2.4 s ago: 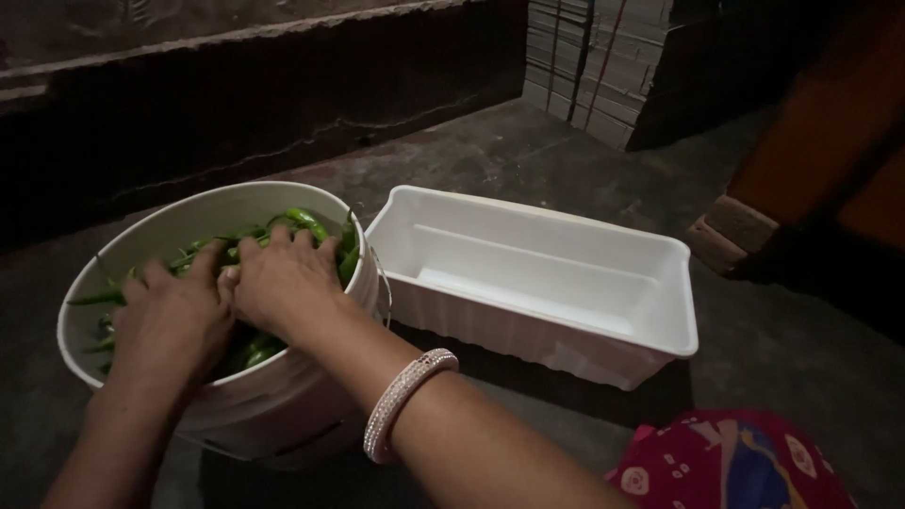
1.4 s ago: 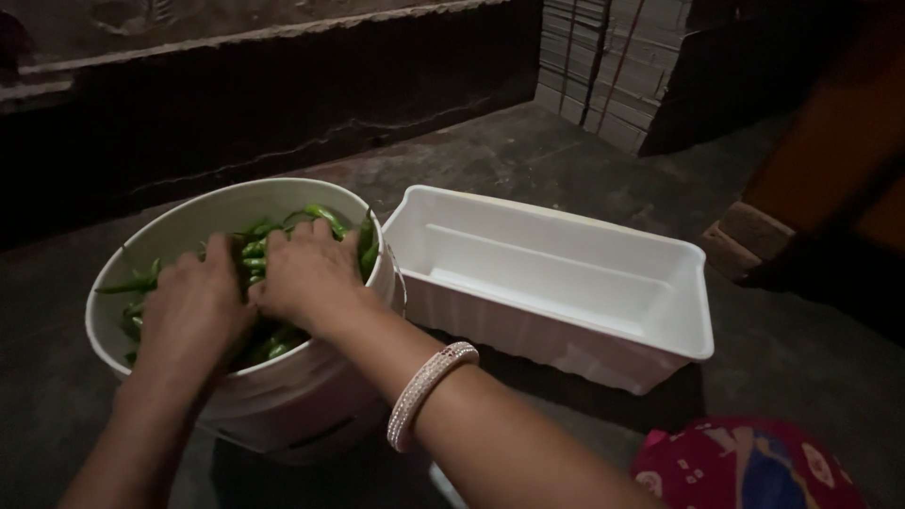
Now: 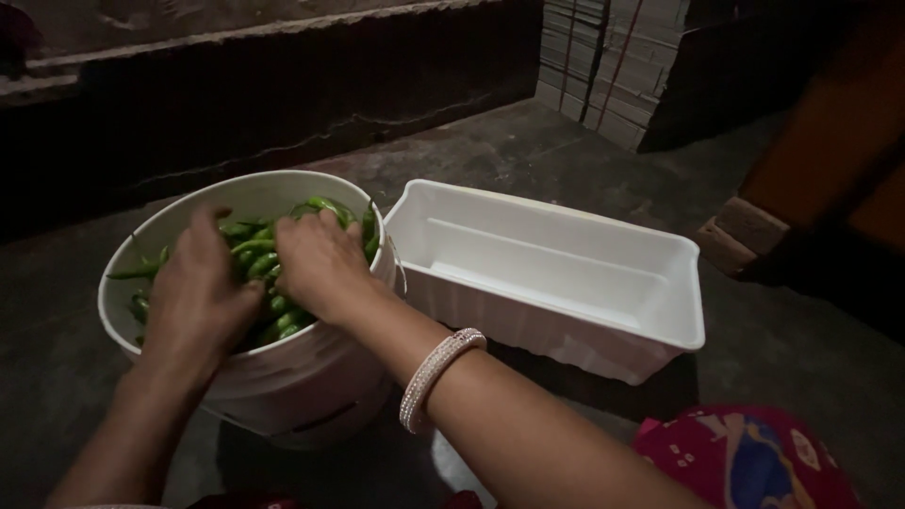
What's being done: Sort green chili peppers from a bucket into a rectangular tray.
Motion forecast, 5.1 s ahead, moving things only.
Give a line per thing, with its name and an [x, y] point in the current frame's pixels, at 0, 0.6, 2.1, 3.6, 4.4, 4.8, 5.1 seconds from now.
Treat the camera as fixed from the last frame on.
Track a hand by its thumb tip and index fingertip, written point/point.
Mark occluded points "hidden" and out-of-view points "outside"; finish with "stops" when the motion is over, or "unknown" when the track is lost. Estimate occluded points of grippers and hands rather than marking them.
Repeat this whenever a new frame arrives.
small handful of green chilies: hidden hidden hidden hidden [243, 234] [234, 214] [247, 207]
left hand: [261, 288]/[219, 212] [268, 286]/[238, 239] [256, 291]/[236, 229] [251, 270]/[206, 256] [241, 257]/[223, 236] [232, 230]/[213, 208] [241, 219]/[228, 201]
right hand: [283, 281]/[289, 246] [255, 288]/[286, 225] [285, 280]/[291, 234] [274, 262]/[293, 195] [291, 233]/[290, 222] [281, 242]/[297, 235] [277, 208]/[273, 205]

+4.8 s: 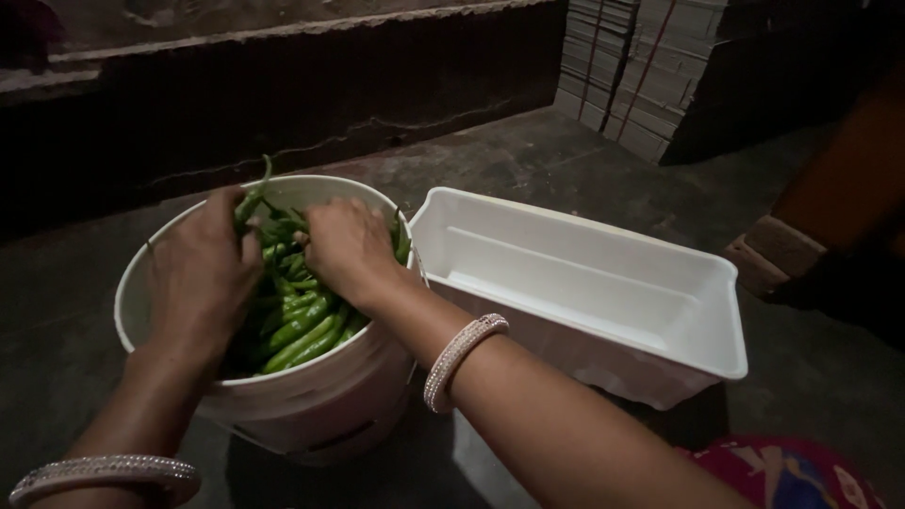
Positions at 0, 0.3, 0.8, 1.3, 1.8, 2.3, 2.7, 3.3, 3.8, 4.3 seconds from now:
small handful of green chilies: [259, 212] [273, 205] [278, 198] [269, 189] [257, 190] [255, 151] [229, 172] [272, 123] [349, 101] [445, 155]
left hand: [257, 227]/[240, 205] [267, 217]/[255, 199] [265, 219]/[259, 189] [257, 210]/[250, 186] [236, 185]/[245, 184] [230, 135]/[252, 145] [165, 149]/[231, 155] [240, 100]/[269, 98] [363, 83]/[356, 91] [469, 123]/[475, 140]
right hand: [302, 240]/[318, 234] [300, 207]/[296, 204] [282, 211]/[286, 166] [265, 189]/[269, 186] [264, 192]/[278, 179] [230, 113]/[267, 126] [208, 155]/[228, 163] [256, 96]/[256, 94] [385, 39]/[349, 102] [474, 106]/[449, 113]

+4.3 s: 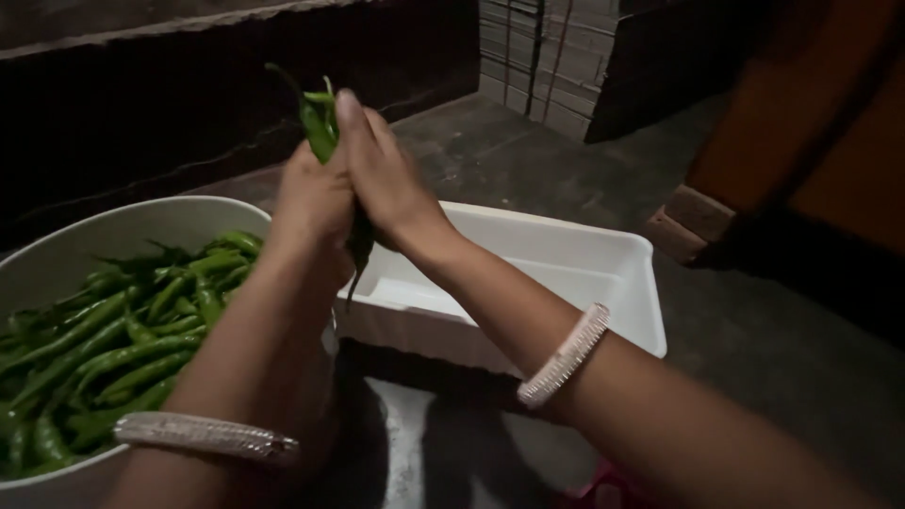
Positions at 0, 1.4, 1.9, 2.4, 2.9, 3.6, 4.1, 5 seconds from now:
white rectangular plastic tray: [502, 286] [484, 286] [548, 298] [552, 313] [552, 322] stops
small handful of green chilies: [332, 156] [400, 243] [492, 272] [473, 314] [418, 359] [419, 393] [434, 403] [418, 404]
left hand: [353, 117]/[367, 136] [402, 260]/[399, 227] [488, 281]/[490, 256] [463, 329]/[465, 311] [419, 366]/[413, 368] [416, 376]/[412, 363] [411, 393]/[404, 388] [424, 403]/[423, 401]
right hand: [349, 98]/[335, 107] [390, 330]/[394, 324] [484, 365]/[479, 359] [523, 404]/[487, 396] [486, 395]/[465, 373] [431, 384]/[417, 388] [444, 397]/[425, 393] [441, 404]/[429, 410]

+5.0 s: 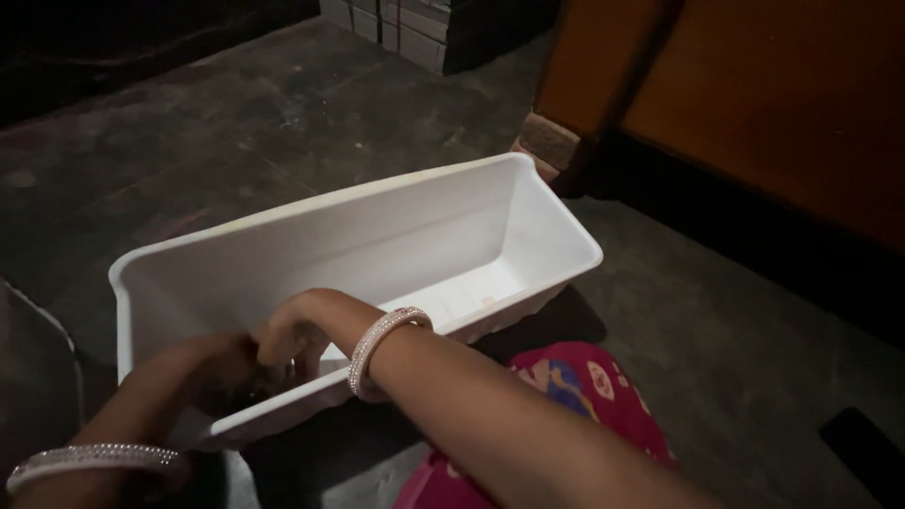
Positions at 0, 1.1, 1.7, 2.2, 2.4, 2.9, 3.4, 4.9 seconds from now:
small handful of green chilies: [254, 385] [277, 348] [235, 352] [34, 386] stops
left hand: [270, 380]/[274, 376] [227, 317]/[229, 318] [232, 318]/[232, 312] [225, 289]/[227, 278] [162, 272]/[177, 265] outside outside outside
right hand: [281, 381]/[273, 388] [290, 315]/[286, 320] [285, 363]/[276, 363] [220, 297]/[221, 303] [166, 265]/[169, 270] outside outside outside

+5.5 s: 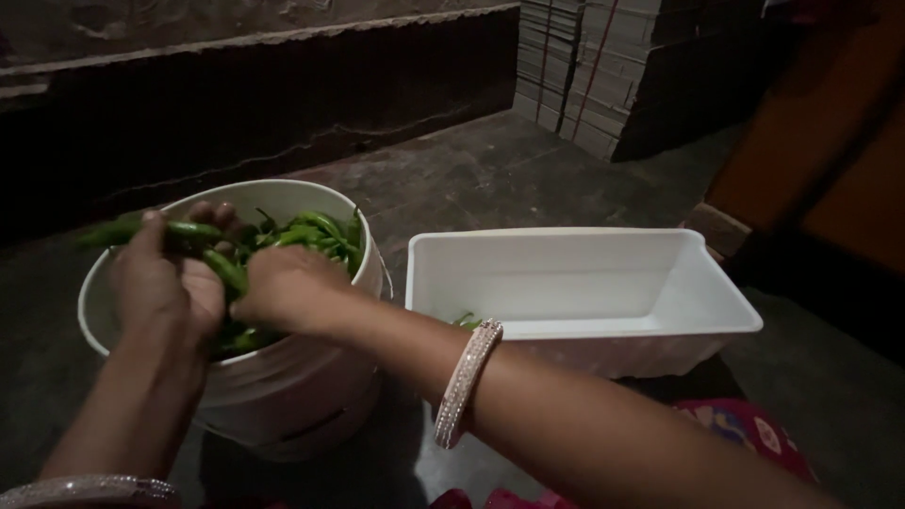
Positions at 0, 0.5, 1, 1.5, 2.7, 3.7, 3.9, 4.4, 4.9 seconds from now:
bunch of long green chilies: [158, 233] [143, 249] [190, 214] [188, 223] [199, 246] [151, 245] [153, 244] [161, 247] [188, 243]
left hand: [146, 215]/[174, 215] [81, 232]/[121, 218] [216, 210]/[240, 228] [213, 252]/[204, 241] [213, 270]/[196, 293] [178, 249]/[177, 264] [192, 251]/[196, 269] [211, 257]/[211, 265] [236, 256]/[236, 257]
right hand: [235, 315]/[264, 312] [262, 287]/[281, 283] [228, 249]/[241, 234] [271, 307]/[271, 282] [307, 239]/[311, 241] [264, 330]/[241, 296] [280, 328]/[240, 299] [268, 297]/[266, 299] [247, 237]/[238, 225]

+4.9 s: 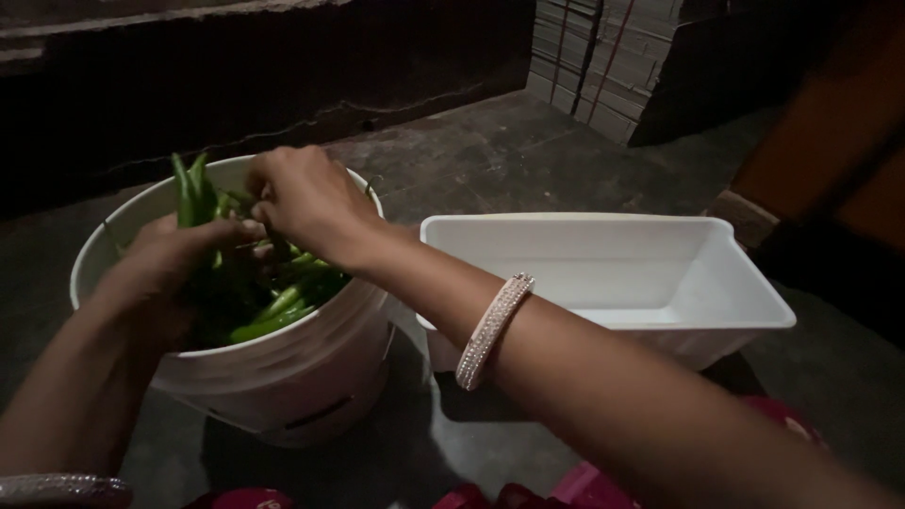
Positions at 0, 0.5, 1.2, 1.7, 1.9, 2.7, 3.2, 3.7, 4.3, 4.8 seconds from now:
bunch of long green chilies: [201, 212] [172, 210] [149, 212] [131, 218] [158, 214] [135, 216] [122, 207] [99, 226] [157, 200] [156, 193]
left hand: [249, 228]/[249, 229] [207, 192]/[202, 199] [193, 206]/[172, 208] [174, 206]/[152, 211] [196, 206]/[190, 215] [170, 202]/[155, 201] [162, 192]/[142, 187] [111, 193]/[94, 195] [201, 186]/[192, 189] [191, 172]/[214, 179]
right hand: [261, 208]/[252, 196] [275, 256]/[272, 246] [292, 265]/[289, 258] [298, 196]/[313, 206] [264, 207]/[271, 207] [261, 317]/[276, 297] [271, 288]/[274, 287] [273, 206]/[290, 212] [216, 218]/[230, 198] [180, 244]/[216, 173]

